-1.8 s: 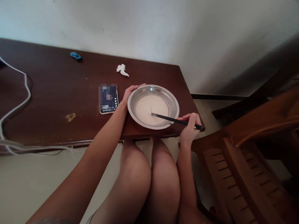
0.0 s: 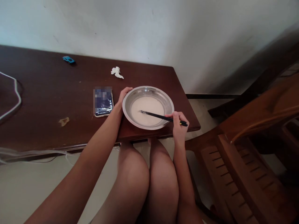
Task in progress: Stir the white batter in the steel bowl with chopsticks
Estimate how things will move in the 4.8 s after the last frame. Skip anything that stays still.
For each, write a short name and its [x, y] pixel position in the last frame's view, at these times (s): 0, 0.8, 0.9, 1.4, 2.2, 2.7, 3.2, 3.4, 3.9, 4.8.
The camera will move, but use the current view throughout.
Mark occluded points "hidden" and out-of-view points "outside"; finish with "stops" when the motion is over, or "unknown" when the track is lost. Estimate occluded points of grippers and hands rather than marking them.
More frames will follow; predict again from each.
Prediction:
pair of black chopsticks: [164, 118] [171, 117] [169, 120] [165, 116] [167, 119] [163, 117] [169, 117] [163, 118] [168, 117] [165, 118]

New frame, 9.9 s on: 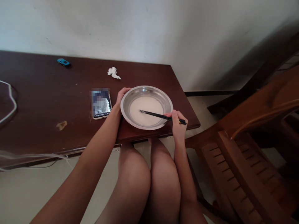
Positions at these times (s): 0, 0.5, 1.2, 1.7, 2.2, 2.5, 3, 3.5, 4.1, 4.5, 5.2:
pair of black chopsticks: [163, 116] [170, 116] [168, 115] [169, 117] [161, 114] [165, 116] [165, 113] [169, 117] [165, 114] stops

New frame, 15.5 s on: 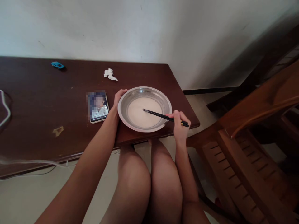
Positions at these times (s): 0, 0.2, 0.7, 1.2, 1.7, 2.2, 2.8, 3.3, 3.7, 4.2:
pair of black chopsticks: [166, 117] [163, 121] [163, 116] [167, 120] [160, 118] [167, 117] [164, 120] [170, 117] [173, 118] [167, 122]

